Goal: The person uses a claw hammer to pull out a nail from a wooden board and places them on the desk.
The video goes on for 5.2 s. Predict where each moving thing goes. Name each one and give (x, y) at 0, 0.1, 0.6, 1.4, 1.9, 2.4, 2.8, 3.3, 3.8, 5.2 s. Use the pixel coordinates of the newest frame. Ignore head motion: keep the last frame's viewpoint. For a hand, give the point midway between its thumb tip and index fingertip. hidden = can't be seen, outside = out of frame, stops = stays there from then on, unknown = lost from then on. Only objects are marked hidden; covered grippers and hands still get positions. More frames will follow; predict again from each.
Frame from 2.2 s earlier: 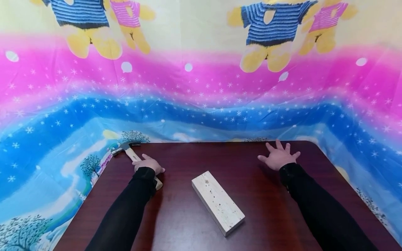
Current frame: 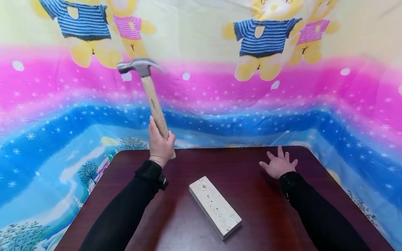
claw hammer with wooden handle: (154, 105) (160, 97) (198, 115) (215, 142) (220, 147) (225, 154) (228, 156) (230, 144) (218, 157) (193, 161)
left hand: (161, 124) (163, 120) (180, 126) (197, 145) (203, 149) (209, 155) (213, 157) (204, 169) (197, 194) (198, 195)
right hand: (265, 158) (267, 158) (274, 158) (255, 109) (216, 147) (219, 157) (227, 165) (231, 153) (220, 169) (194, 172)

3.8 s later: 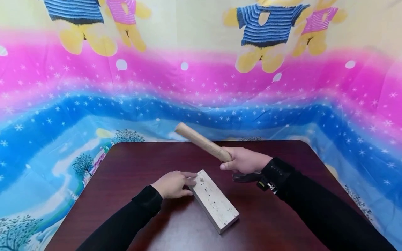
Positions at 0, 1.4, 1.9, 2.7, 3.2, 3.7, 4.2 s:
claw hammer with wooden handle: (218, 152) (192, 156) (193, 152) (201, 153) (199, 157) (201, 164) (202, 163)
left hand: (195, 189) (195, 189) (195, 190) (195, 191) (198, 192) (198, 202) (199, 201)
right hand: (219, 164) (192, 166) (192, 163) (194, 157) (173, 116) (171, 128) (175, 127)

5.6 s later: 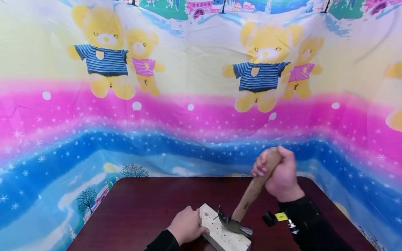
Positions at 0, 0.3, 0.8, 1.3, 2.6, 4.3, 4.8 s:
claw hammer with wooden handle: (253, 190) (268, 190) (271, 181) (286, 182) (279, 189) (279, 195) (279, 194)
small metal nail: (216, 218) (220, 213) (216, 200) (221, 202) (221, 202) hidden hidden
left hand: (202, 234) (202, 234) (203, 233) (207, 199) (220, 205) unknown
right hand: (273, 156) (300, 157) (314, 149) (339, 147) (322, 154) (316, 160) (314, 159)

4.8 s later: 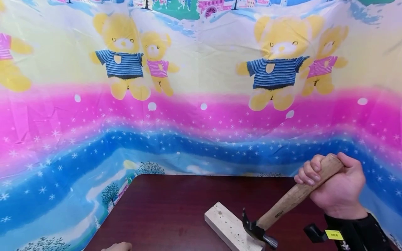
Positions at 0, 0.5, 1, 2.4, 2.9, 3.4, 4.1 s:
claw hammer with wooden handle: (293, 197) (292, 196) (277, 192) (239, 192) (204, 202) (180, 221) hidden
right hand: (332, 162) (328, 160) (305, 160) (265, 144) (279, 149) (290, 159) unknown

